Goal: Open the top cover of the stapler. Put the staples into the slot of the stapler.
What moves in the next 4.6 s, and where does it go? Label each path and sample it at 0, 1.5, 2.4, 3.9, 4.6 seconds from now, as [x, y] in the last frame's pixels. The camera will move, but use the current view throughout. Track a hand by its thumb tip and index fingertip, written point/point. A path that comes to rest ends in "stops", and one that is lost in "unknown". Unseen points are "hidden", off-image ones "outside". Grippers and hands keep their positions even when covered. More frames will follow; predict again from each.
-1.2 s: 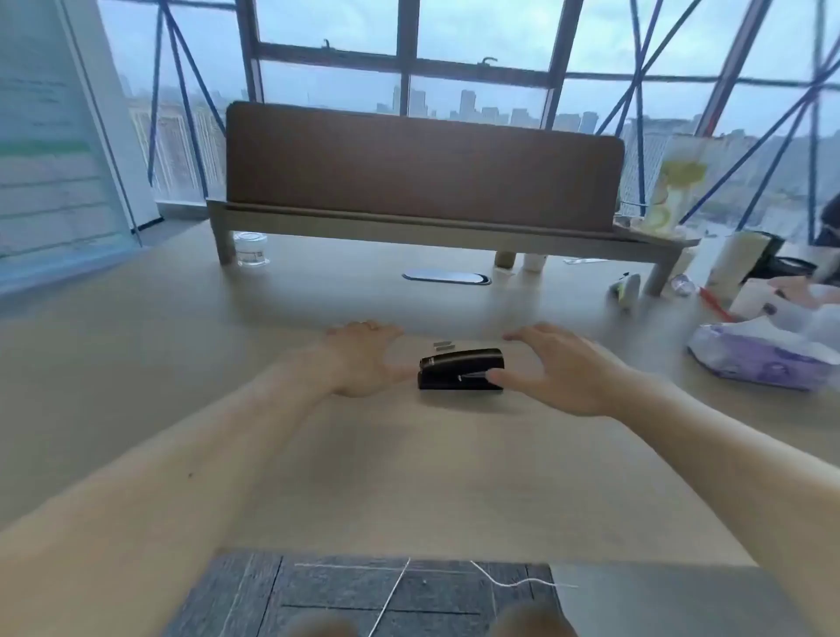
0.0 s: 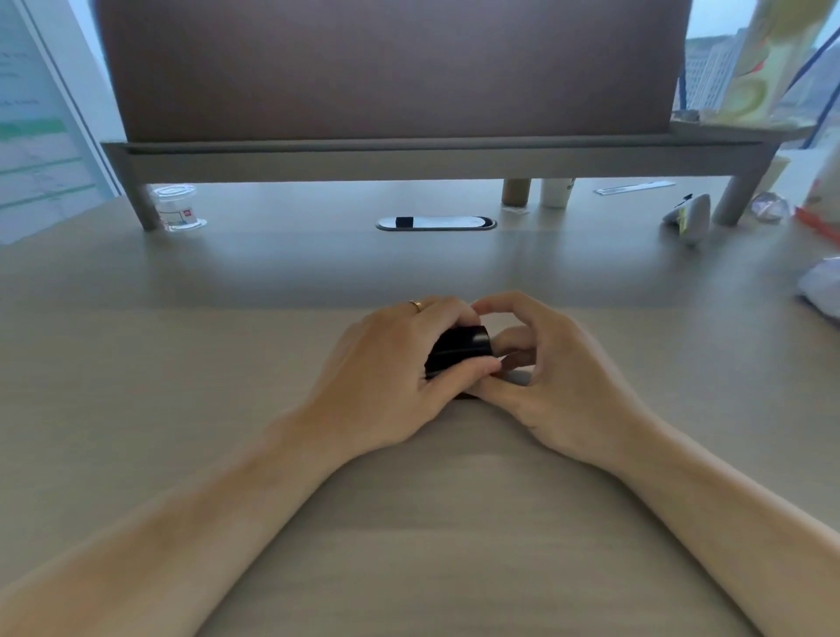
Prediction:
black stapler: [457, 359] [431, 359] [431, 363] stops
silver strip of staples: [415, 319] [415, 319] [427, 316] [460, 315] [463, 336]
left hand: [495, 349]/[480, 326] [413, 359]/[391, 348] [420, 313]/[408, 296] [437, 293]/[437, 309] [452, 333]/[466, 332]
right hand: [464, 376]/[465, 314] [480, 362]/[483, 344] [489, 324]/[481, 318] [478, 329]/[478, 319] [488, 358]/[494, 353]

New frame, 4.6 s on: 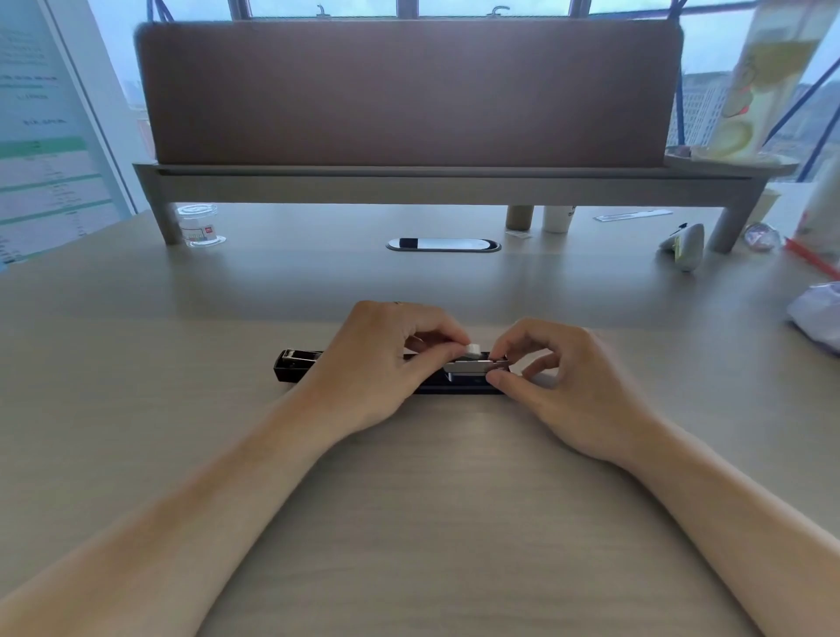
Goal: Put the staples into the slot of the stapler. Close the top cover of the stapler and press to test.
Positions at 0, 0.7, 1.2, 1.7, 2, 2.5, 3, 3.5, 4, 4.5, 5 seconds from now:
black stapler: [444, 377] [444, 379] [443, 374] [442, 374] [433, 370] [441, 373] [451, 364] [487, 372] [479, 372] [467, 368] [393, 323]
left hand: [460, 348]/[472, 347] [463, 352]/[473, 355] [458, 370]/[450, 363] [460, 371]/[455, 364] [376, 388]/[370, 359] [365, 365]/[378, 338] [469, 378]/[469, 335] [511, 301]/[460, 371] [511, 308]/[448, 361] [483, 327]/[445, 323] [384, 340]/[363, 313]
right hand: [493, 373]/[498, 368] [489, 370]/[495, 365] [492, 369]/[501, 362] [493, 371]/[490, 367] [494, 370]/[498, 356] [494, 375]/[506, 317] [490, 372]/[511, 310] [492, 373]/[509, 307] [482, 393]/[499, 323] [477, 398]/[495, 312] [446, 393]/[471, 322]

